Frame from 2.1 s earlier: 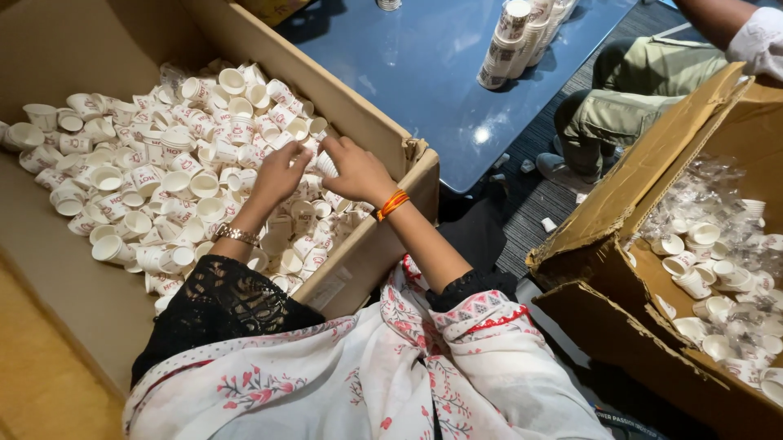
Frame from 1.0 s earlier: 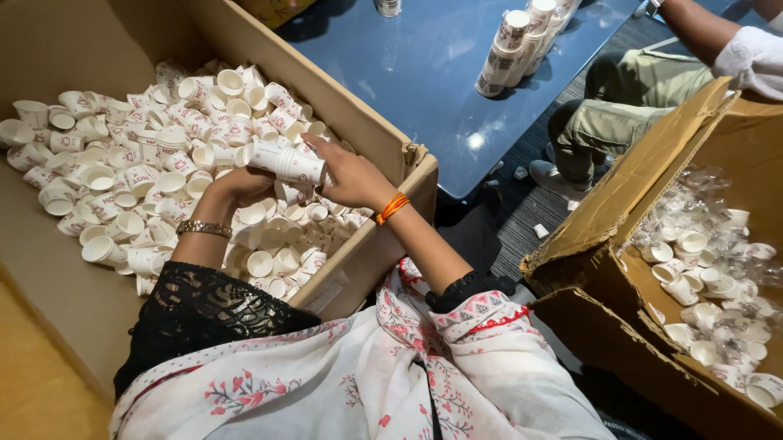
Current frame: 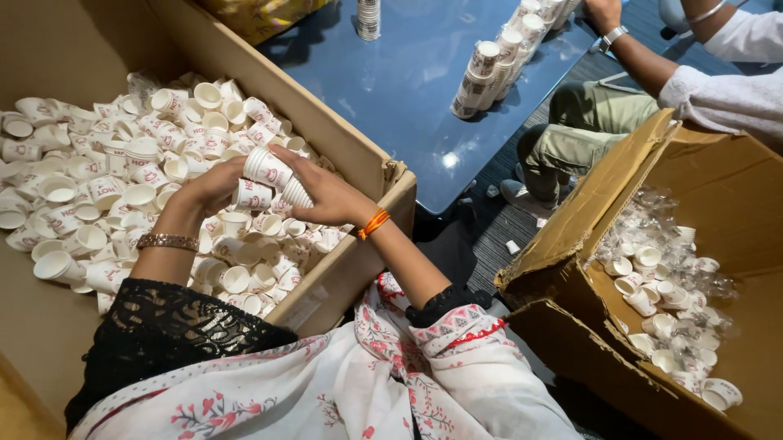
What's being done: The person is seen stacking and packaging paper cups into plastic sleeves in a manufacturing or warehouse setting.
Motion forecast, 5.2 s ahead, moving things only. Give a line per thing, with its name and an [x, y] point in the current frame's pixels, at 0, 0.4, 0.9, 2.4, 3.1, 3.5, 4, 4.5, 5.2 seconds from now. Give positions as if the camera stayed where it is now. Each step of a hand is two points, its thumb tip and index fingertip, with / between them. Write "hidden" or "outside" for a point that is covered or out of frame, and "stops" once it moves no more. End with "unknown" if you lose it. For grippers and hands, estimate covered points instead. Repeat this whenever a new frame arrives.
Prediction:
tall stack of paper cups: [278, 177] [281, 183] [299, 178] [295, 187] [299, 185] [297, 183] [298, 185] [304, 173] [299, 188]
white printed paper cup: [253, 196] [244, 206] [271, 197] hidden hidden hidden hidden hidden hidden
left hand: [260, 162]/[275, 169] [258, 177]/[272, 184] [287, 161]/[292, 182] [309, 257]/[303, 237] [310, 265]/[309, 227] [307, 257]/[308, 226] [306, 258]/[305, 233] [315, 250]/[309, 239] [303, 254]/[294, 243]
right hand: [292, 214]/[273, 145] [294, 216]/[269, 155] [302, 198]/[294, 154] [300, 207]/[280, 168] [305, 203]/[284, 163] [299, 205]/[284, 165] [307, 203]/[284, 166] [310, 194]/[291, 149] [304, 209]/[286, 166]

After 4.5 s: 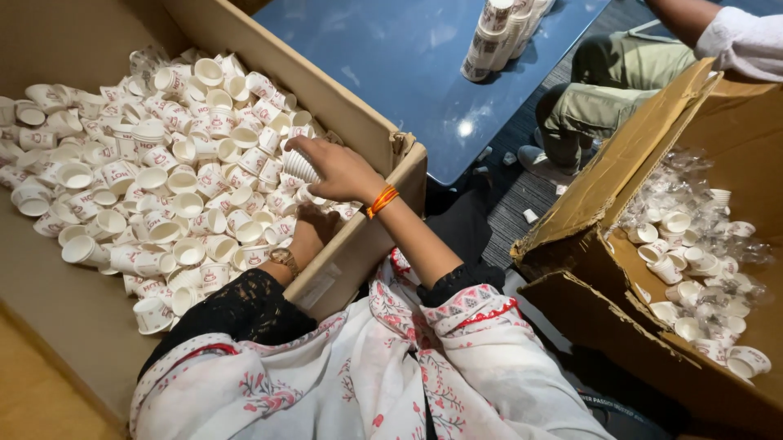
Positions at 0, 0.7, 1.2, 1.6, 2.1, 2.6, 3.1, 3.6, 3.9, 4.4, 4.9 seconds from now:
tall stack of paper cups: [302, 166] [299, 182] [282, 172] [294, 152] [445, 117] [438, 125] [449, 125] stops
small bunch of paper cups: hidden hidden hidden hidden hidden hidden hidden hidden hidden [377, 182] [400, 107]
white printed paper cup: hidden hidden hidden hidden hidden hidden hidden hidden hidden [413, 190] [476, 91]
left hand: [326, 241]/[319, 230] [313, 246]/[305, 236] [282, 151]/[281, 155] [267, 126]/[282, 133] [324, 159]/[315, 144] [306, 234]/[305, 210] [320, 231]/[321, 222] [318, 233]/[318, 229] [321, 234]/[309, 215] [386, 186]/[398, 181] [413, 92]/[420, 97]
right hand: [312, 187]/[289, 142] [307, 202]/[285, 160] [290, 199]/[282, 142] [310, 147]/[304, 119] [403, 121]/[422, 100] [422, 157]/[450, 123] [437, 174]/[460, 142] [435, 175]/[447, 150] [441, 174]/[451, 153] [407, 201]/[409, 164] [481, 89]/[482, 74]

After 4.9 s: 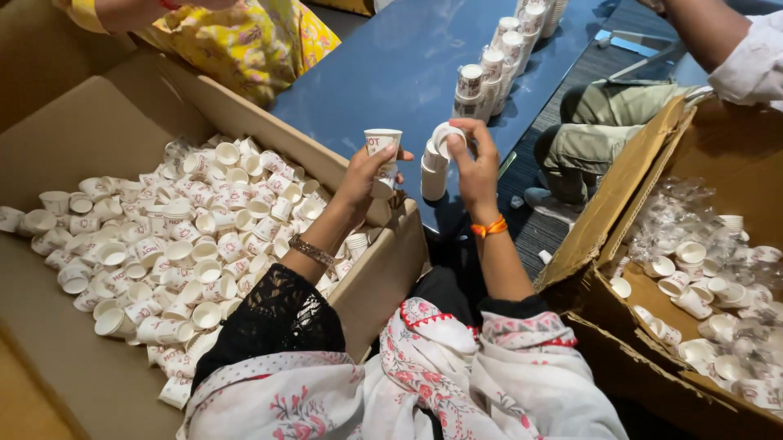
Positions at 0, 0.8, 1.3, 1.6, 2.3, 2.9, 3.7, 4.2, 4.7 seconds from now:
white printed paper cup: [448, 139] [432, 146] hidden hidden hidden hidden hidden hidden hidden
clear plastic sleeve: hidden hidden hidden hidden hidden hidden hidden [583, 229] [475, 272]
left hand: [391, 147]/[400, 150] [381, 147]/[386, 140] [253, 213]/[238, 186] [248, 227]/[237, 208] [427, 218]/[432, 202] [468, 259]/[471, 250] [463, 257]/[464, 249] [497, 264]/[498, 226] [478, 232]/[474, 210]
right hand: [451, 137]/[452, 124] [387, 194]/[397, 156] [384, 206]/[381, 201] [386, 206]/[383, 200] [670, 310]/[658, 287] [621, 331]/[611, 317] [645, 373]/[637, 368] [594, 258]/[597, 238] [489, 296]/[484, 283]

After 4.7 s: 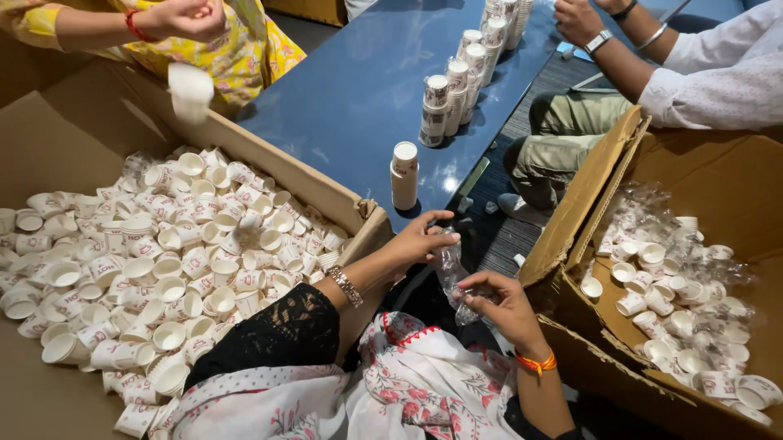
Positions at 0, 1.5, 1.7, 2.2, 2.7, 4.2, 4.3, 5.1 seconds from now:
clear plastic sleeve: [453, 276] [473, 253] [473, 254] [480, 250] [487, 251] [433, 265] [440, 272] [482, 253]
left hand: [455, 237]/[451, 217] [448, 230]/[448, 236] [448, 230]/[447, 236] [448, 223]/[442, 232] [455, 233]/[447, 230] [441, 234]/[446, 231] [440, 236]/[444, 234] [430, 203]/[434, 213]
right hand: [467, 298]/[462, 287] [512, 263]/[513, 270] [514, 261]/[513, 271] [530, 260]/[525, 264] [530, 266]/[530, 269] [453, 225]/[457, 213] [452, 227]/[455, 215] [454, 203]/[456, 196]

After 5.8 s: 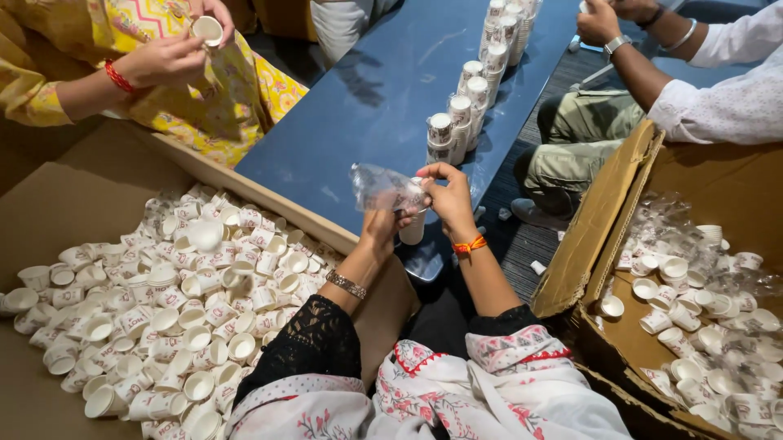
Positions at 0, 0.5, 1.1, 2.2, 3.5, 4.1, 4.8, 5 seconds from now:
tall stack of paper cups: [414, 214] [414, 214] [414, 214] [417, 219] [432, 217] stops
clear plastic sleeve: [387, 189] [397, 214] [415, 207] [426, 167] [442, 174] [446, 176] [439, 174] [436, 176]
left hand: [397, 188]/[403, 191] [394, 196]/[394, 201] [396, 191]/[400, 199] [402, 202]/[398, 209] [418, 207]/[417, 209] [419, 210]/[417, 216] [415, 213]/[415, 220] [412, 215]/[412, 222]
right hand: [422, 181]/[419, 175] [415, 188]/[409, 187] [422, 199]/[415, 189] [429, 203]/[426, 199] [447, 204]/[445, 204] [446, 208]/[445, 204] stops

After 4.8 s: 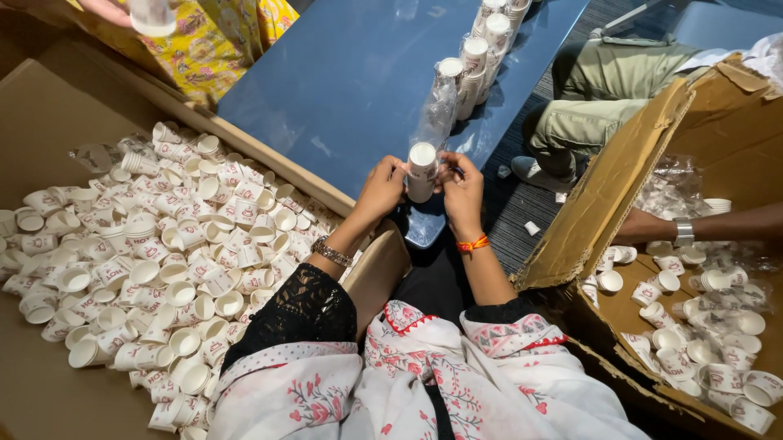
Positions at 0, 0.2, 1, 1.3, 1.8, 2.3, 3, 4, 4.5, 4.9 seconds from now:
clear plastic sleeve: [434, 120] [430, 122] [439, 116] [430, 108] [440, 123] [440, 134] [413, 136] [422, 162] [425, 151] [418, 147]
left hand: [405, 164]/[405, 172] [402, 167]/[401, 175] [406, 163]/[408, 170] [406, 162]/[409, 170] [407, 161]/[408, 172] [407, 170]/[406, 178] [389, 155]/[390, 163] [398, 152]/[389, 166] [396, 162]/[397, 165] [395, 163]/[397, 167]
right hand: [440, 166]/[438, 155] [439, 166]/[436, 158] [440, 167]/[431, 179] [439, 161]/[433, 168] [441, 159]/[434, 164] [442, 161]/[440, 164] [426, 168]/[422, 180] [424, 169]/[416, 170] [430, 169]/[423, 172] [430, 167]/[424, 166]

